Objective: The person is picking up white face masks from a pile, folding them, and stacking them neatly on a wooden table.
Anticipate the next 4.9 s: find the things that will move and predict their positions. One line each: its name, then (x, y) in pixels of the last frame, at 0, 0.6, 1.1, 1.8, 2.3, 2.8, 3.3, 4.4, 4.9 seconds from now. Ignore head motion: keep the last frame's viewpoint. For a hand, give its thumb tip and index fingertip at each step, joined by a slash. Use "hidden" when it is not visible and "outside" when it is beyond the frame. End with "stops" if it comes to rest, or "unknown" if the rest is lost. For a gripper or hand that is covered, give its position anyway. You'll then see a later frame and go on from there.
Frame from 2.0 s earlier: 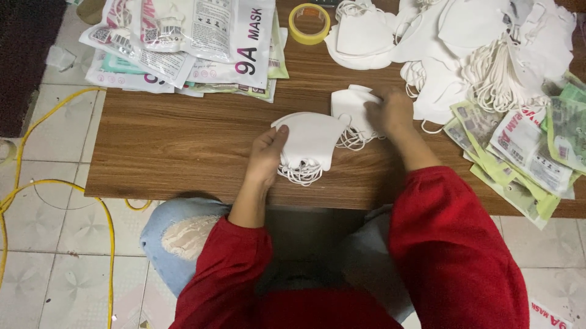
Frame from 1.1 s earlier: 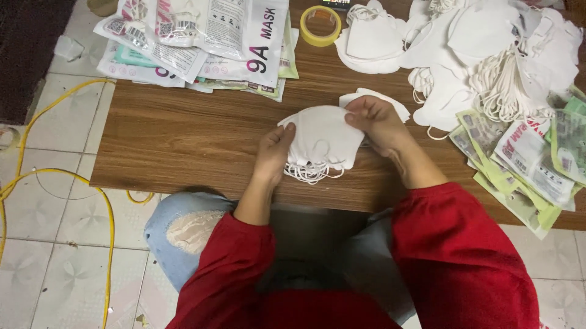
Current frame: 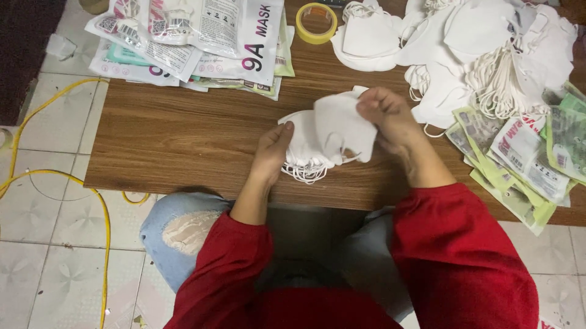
stack of white face masks: (304, 144) (312, 145) (301, 128) (334, 128) (363, 130) (336, 129) (329, 133) (318, 125) (312, 120)
white face mask: (345, 126) (319, 141) hidden hidden hidden hidden hidden hidden hidden
white face mask: hidden hidden (358, 111) (426, 61) (384, 99) (339, 120) (331, 128) hidden hidden
left hand: (289, 124)/(301, 127) (295, 128)/(300, 127) (271, 119)/(278, 115) (308, 114)/(314, 112) (361, 99)/(360, 98) (309, 110)/(315, 105) (303, 112)/(311, 109) (301, 124)/(306, 105) (294, 121)/(295, 101)
right hand: (359, 104)/(361, 98) (336, 122)/(337, 117) (370, 118)/(377, 97) (444, 65)/(442, 58) (409, 84)/(409, 83) (368, 104)/(368, 102) (352, 117)/(351, 114) (375, 107)/(381, 94) (370, 120)/(378, 101)

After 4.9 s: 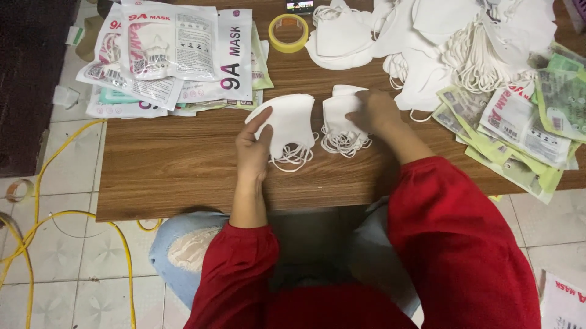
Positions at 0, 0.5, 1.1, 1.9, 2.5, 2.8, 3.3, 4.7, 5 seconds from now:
stack of white face masks: (287, 126) (288, 128) (283, 133) (286, 136) (303, 130) (310, 130) (307, 131) (306, 119) (303, 128)
white face mask: (343, 119) (343, 119) (341, 118) (330, 129) hidden hidden hidden hidden hidden
left hand: (270, 129)/(267, 110) (272, 131)/(271, 112) (272, 127)/(272, 114) (278, 124)/(281, 120) (279, 116)/(281, 115) (286, 118)/(288, 117) (290, 123)/(293, 119) (279, 107)/(285, 109) (274, 115)/(280, 111)
right hand: (352, 117)/(358, 96) (351, 116)/(356, 97) (352, 118)/(355, 111) (341, 110)/(338, 101) (339, 76)/(333, 73) (328, 13)/outside outside (347, 111)/(355, 87) (350, 130)/(356, 102)

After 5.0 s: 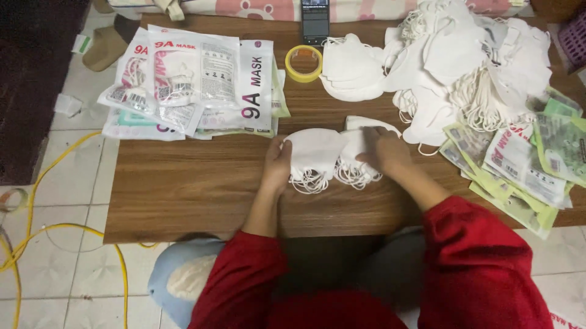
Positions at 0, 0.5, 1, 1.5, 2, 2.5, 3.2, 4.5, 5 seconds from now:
stack of white face masks: (314, 156) (302, 174) (298, 172) (306, 180) (309, 174) (309, 174) (309, 176) (310, 182) (312, 177)
white face mask: (357, 151) (357, 133) (336, 169) (320, 182) hidden hidden hidden hidden hidden
white face mask: hidden hidden hidden hidden (361, 135) (359, 138) (359, 136) (322, 184) hidden
left hand: (286, 142)/(292, 138) (287, 165)/(291, 152) (297, 155)/(299, 152) (299, 165)/(302, 165) (289, 160)/(292, 158) (289, 159)/(291, 160) (291, 161)/(292, 160) (304, 165)/(303, 163) (293, 162)/(296, 162)
right hand: (357, 158)/(364, 131) (369, 130)/(372, 121) (348, 156)/(346, 143) (327, 165)/(326, 159) (374, 140)/(380, 118) (370, 144)/(377, 127) (373, 143)/(372, 130) (318, 181)/(321, 169) (374, 139)/(381, 114)

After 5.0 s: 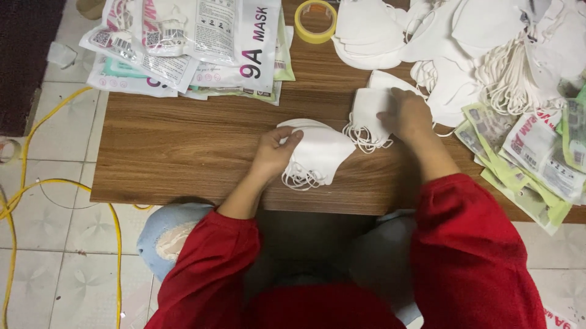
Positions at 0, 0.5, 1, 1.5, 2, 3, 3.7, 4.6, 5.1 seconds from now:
stack of white face masks: (315, 151) (314, 150) (303, 144) (307, 157) (307, 157) (321, 155) (318, 151) (317, 153) (304, 135)
white face mask: (371, 112) (370, 113) (380, 121) (331, 149) (329, 142) hidden hidden hidden hidden
white face mask: hidden hidden hidden hidden hidden (367, 115) (372, 116) (326, 146) hidden
left hand: (296, 133)/(299, 134) (290, 130)/(294, 132) (281, 124)/(286, 126) (295, 129)/(302, 134) (298, 131)/(304, 134) (302, 134)/(302, 136) (303, 133)/(302, 129) (303, 130)/(305, 126) (279, 122)/(285, 116)
right hand: (384, 117)/(394, 91) (386, 110)/(388, 96) (392, 108)/(395, 98) (342, 133)/(344, 125) (341, 128)/(344, 120) (378, 108)/(378, 98) (396, 109)/(393, 95) (338, 132)/(340, 126) (385, 18)/outside

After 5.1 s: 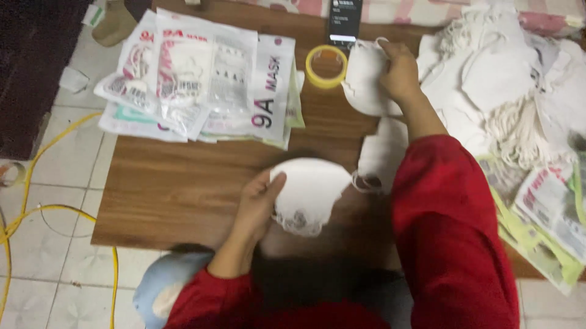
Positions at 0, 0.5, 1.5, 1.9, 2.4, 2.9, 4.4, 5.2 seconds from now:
stack of white face masks: (307, 192) (309, 193) (303, 180) (298, 182) (294, 185) (294, 188) (309, 193) (314, 194)
left hand: (281, 179)/(287, 171) (281, 180)/(290, 171) (273, 162)/(280, 155) (266, 166)/(276, 157) (262, 170)/(273, 165) (261, 172)/(271, 164) (284, 172)/(287, 166) (292, 174)/(295, 169)
right hand: (392, 68)/(379, 42) (367, 38)/outside (393, 126)/(383, 109) (380, 63)/(372, 25) (367, 43)/(358, 1) (364, 68)/(375, 35) (388, 164)/(392, 144) (395, 151)/(392, 143)

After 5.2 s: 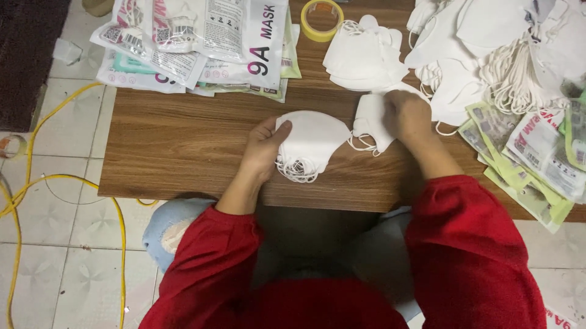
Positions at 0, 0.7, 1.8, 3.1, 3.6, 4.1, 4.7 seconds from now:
stack of white face masks: (309, 143) (309, 144) (314, 157) (315, 146) (309, 147) (302, 152) (320, 152)
white face mask: (372, 121) (374, 115) (323, 150) hidden hidden hidden hidden
white face mask: hidden hidden hidden (373, 122) (367, 137) (346, 163) (326, 150)
left hand: (288, 122)/(291, 119) (288, 124)/(290, 120) (306, 134)/(308, 132) (302, 140)/(308, 130) (302, 132)/(302, 133) (296, 120)/(313, 139) (303, 137)/(304, 139)
right hand: (389, 106)/(387, 98) (388, 101)/(392, 93) (324, 135)/(334, 121) (387, 121)/(390, 100) (372, 123)/(374, 118) (344, 140)/(343, 133) (365, 113)/(365, 109)

